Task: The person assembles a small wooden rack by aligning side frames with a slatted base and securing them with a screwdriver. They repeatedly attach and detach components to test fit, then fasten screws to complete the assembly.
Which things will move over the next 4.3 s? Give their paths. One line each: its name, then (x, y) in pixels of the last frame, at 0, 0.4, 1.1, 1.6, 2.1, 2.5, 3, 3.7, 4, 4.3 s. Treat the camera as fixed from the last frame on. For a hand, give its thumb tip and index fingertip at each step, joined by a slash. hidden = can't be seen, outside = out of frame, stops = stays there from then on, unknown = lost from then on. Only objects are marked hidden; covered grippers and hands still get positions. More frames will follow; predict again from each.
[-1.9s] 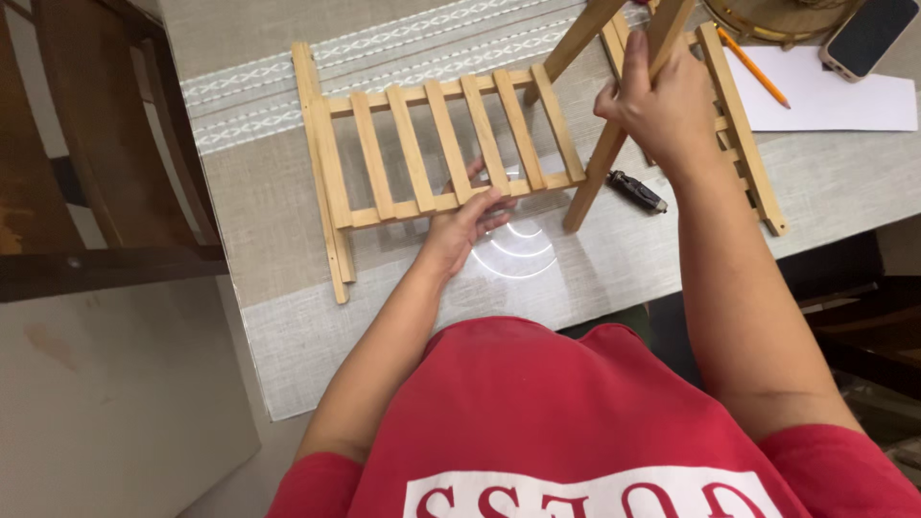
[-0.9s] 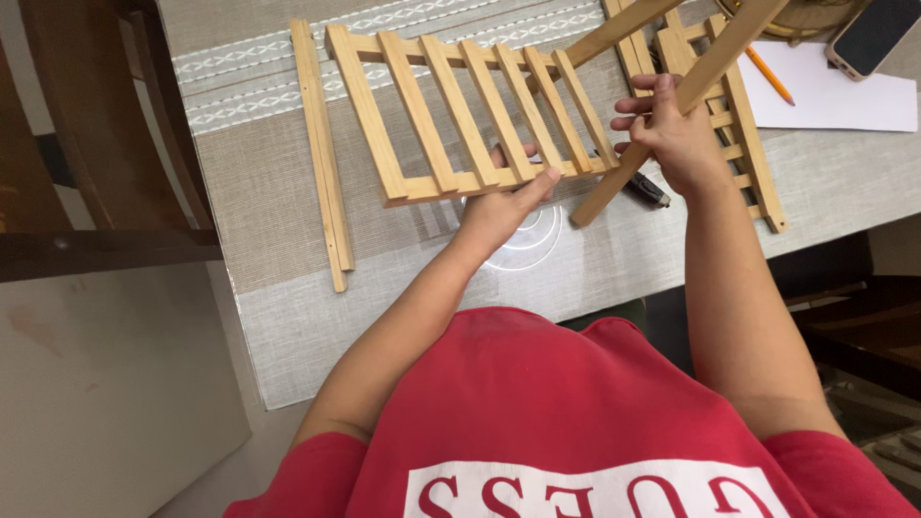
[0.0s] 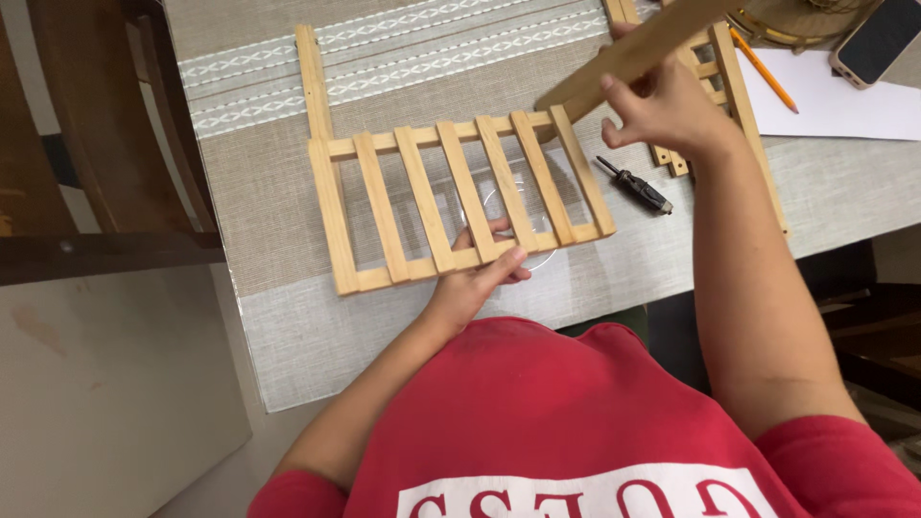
slatted wooden shelf panel: (460, 199) (467, 208) (484, 210) (486, 207) (485, 207) (485, 207) (478, 203) (473, 201) (448, 185) (466, 218)
wooden leg bar (inner): (612, 65) (654, 53) (637, 8) (637, 18) (637, 22) (637, 23) (630, 29) (625, 34) (600, 52) (625, 56)
wooden leg bar (outer): (655, 43) (711, 60) (676, 37) (676, 36) (675, 38) (675, 38) (671, 41) (670, 32) (641, 52) (641, 56)
left hand: (515, 251)/(507, 224) (518, 263)/(516, 247) (526, 263)/(529, 255) (521, 261)/(525, 254) (522, 261)/(519, 247) (520, 260)/(520, 248) (517, 259)/(514, 242) (515, 255)/(512, 239) (493, 242)/(491, 226) (485, 266)/(498, 263)
right hand: (594, 104)/(620, 30) (588, 112)/(650, 11) (599, 96)/(659, 12) (602, 85)/outside (617, 76)/outside (621, 73)/outside (619, 71)/outside (610, 68)/outside (624, 20)/(638, 32) (604, 45)/(633, 41)

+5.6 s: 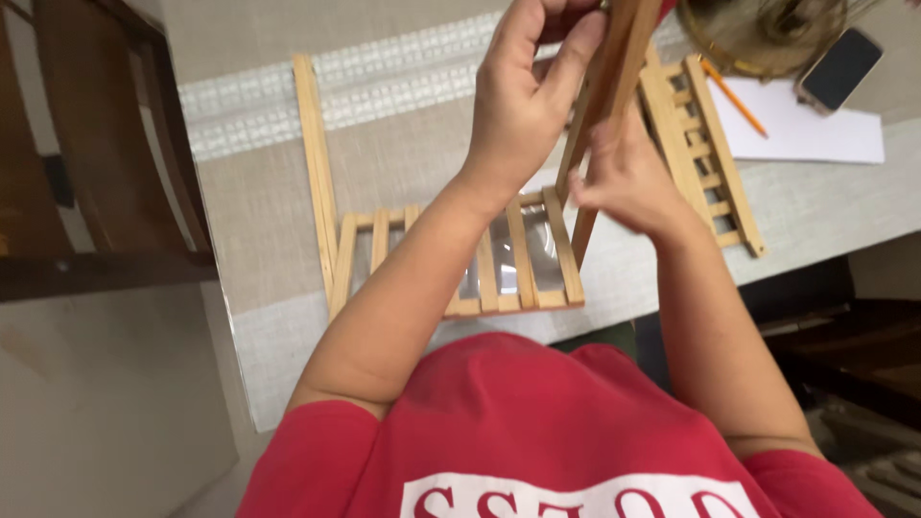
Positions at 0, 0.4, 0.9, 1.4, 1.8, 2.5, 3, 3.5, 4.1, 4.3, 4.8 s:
wooden leg bar (inner): (590, 94) (603, 90) (623, 85) (615, 86) (609, 75) (602, 77) (606, 74) (612, 77) (605, 76) stops
wooden leg bar (outer): (616, 101) (615, 176) (629, 167) (630, 144) (634, 141) (627, 141) (626, 141) (628, 145) (620, 146) stops
left hand: (595, 25)/(593, 9) (604, 73)/(600, 59) (602, 71)/(599, 58) (602, 62)/(593, 55) (599, 68)/(592, 52) (602, 63)/(588, 53) (596, 61)/(591, 44) (610, 58)/(597, 52) (609, 57)/(599, 46) (593, 46)/(583, 51) (597, 51)/(582, 50)
right hand: (593, 116)/(611, 58) (637, 75)/(671, 60) (639, 74)/(634, 79) (654, 35)/(625, 49) (654, 29)/(632, 50) (651, 41)/(634, 29) (652, 41)/(639, 29) (656, 46)/(645, 31) (649, 46)/(637, 34) stops

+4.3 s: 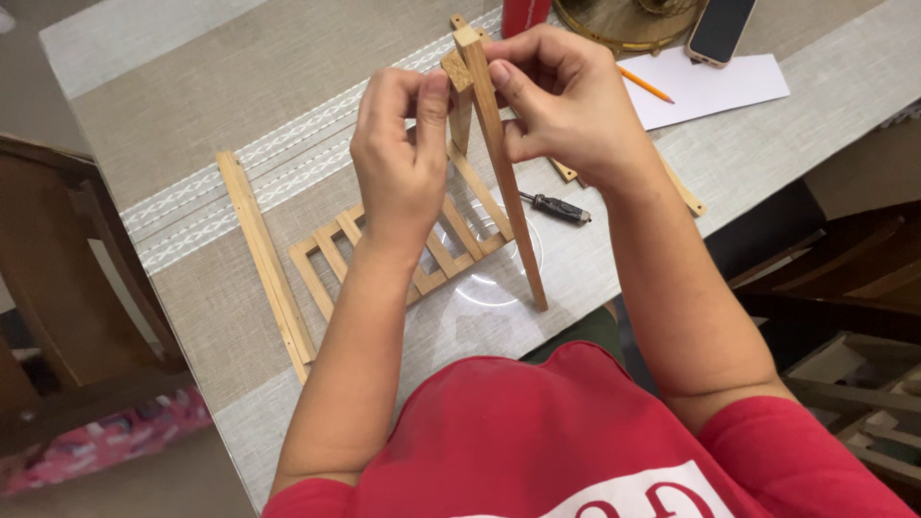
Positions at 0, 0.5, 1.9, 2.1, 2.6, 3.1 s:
left hand: (443, 81)/(438, 87) (445, 85)/(436, 87) (440, 77)/(442, 102) (432, 81)/(445, 112) (440, 80)/(441, 76) (405, 69)/(433, 65)
right hand: (492, 70)/(481, 62) (493, 68)/(485, 61) (489, 78)/(495, 65) (491, 77)/(496, 65) (494, 75)/(505, 74) (507, 71)/(513, 63)

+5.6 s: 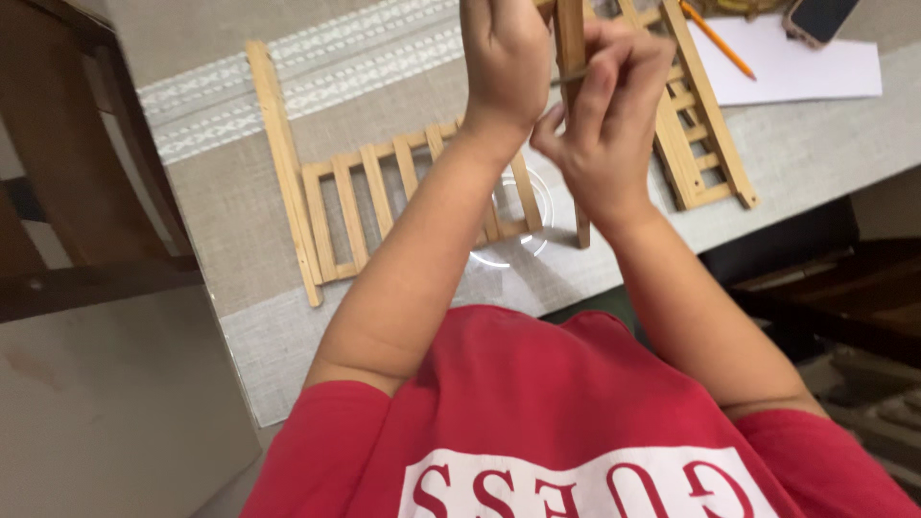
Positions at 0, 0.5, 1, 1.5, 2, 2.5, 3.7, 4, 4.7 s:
slatted wooden shelf panel: (410, 194) (389, 234) (383, 214) (377, 201) (383, 204) (380, 204) (387, 209) (392, 207) (443, 235)
wooden leg bar (inner): (544, 14) (521, 82) (507, 42) outside outside outside outside outside (560, 61)
wooden leg bar (outer): (574, 101) (556, 105) (534, 48) (506, 67) (514, 67) (518, 62) (541, 31) (535, 28) (577, 52)
long metal bolt: (570, 76) (560, 51) (534, 58) (543, 56) (553, 8) (539, 13) outside hidden hidden
right hand: (573, 86)/(616, 48) (572, 41)/(592, 33) (537, 56)/(564, 36) (551, 37)/(578, 21) (569, 17)/outside (538, 32)/(572, 6) (533, 42)/outside (520, 42)/outside (573, 19)/outside

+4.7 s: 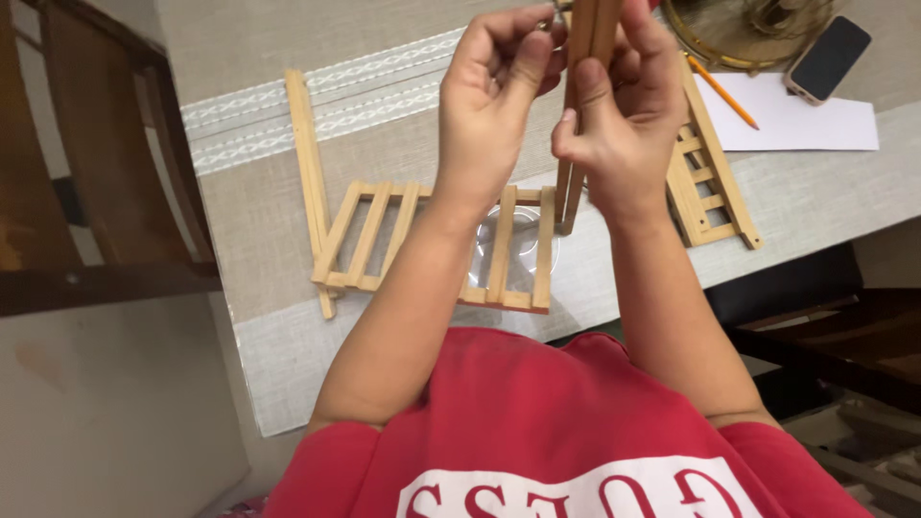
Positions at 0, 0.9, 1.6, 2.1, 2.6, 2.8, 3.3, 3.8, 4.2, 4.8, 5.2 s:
wooden leg bar (inner): (571, 108) (567, 107) (577, 85) (574, 84) (581, 103) (577, 103) (580, 97) (567, 92) (543, 82) (544, 49) (544, 65)
wooden leg bar (outer): (587, 101) (583, 107) (596, 102) (594, 104) (600, 108) (596, 107) (598, 109) (588, 102) (566, 99) (566, 87) (570, 93)
small metal nut: (547, 23) (553, 25) (566, 9) (571, 15) (578, 21) (577, 23) (577, 25) hidden hidden hidden hidden
left hand: (535, 42)/(543, 31) (548, 40)/(544, 27) (555, 32)/(549, 18) (543, 28)/outside (559, 26)/(548, 6) (563, 23)/(567, 15) (564, 40)/(563, 19) (539, 11)/(543, 11) outside outside outside/(519, 6)
right hand: (584, 73)/(627, 8) (573, 74)/(613, 14) (578, 82)/(622, 13) (578, 82)/(618, 19) (582, 78)/(629, 17) (585, 80)/(627, 19) (583, 85)/(629, 20) (574, 65)/(605, 15) (546, 49)/(566, 4) (549, 46)/outside (548, 53)/outside

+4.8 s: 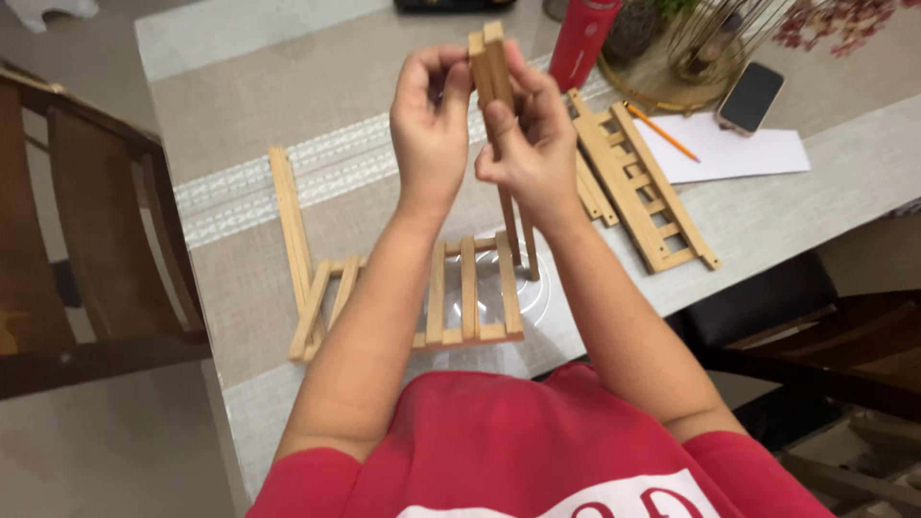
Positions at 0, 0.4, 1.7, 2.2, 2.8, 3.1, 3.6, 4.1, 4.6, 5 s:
wooden leg bar (inner): (488, 108) (491, 120) (494, 119) (494, 122) (495, 128) (497, 137) (501, 159) (496, 161) (496, 167) (498, 160)
left hand: (462, 65)/(463, 61) (461, 70)/(465, 76) (469, 79)/(474, 91) (469, 90)/(472, 89) (468, 84)/(475, 84) (467, 90)/(470, 82) (474, 91)/(469, 82) (470, 97)/(481, 96) (471, 97)/(474, 91) (464, 100)/(462, 77)
right hand: (491, 105)/(507, 47) (492, 111)/(506, 53) (499, 116)/(515, 56) (498, 117)/(511, 59) (498, 116)/(513, 57) (496, 114)/(512, 61) (504, 107)/(519, 67) (507, 118)/(522, 68) (517, 121)/(529, 68) (515, 117)/(527, 68)

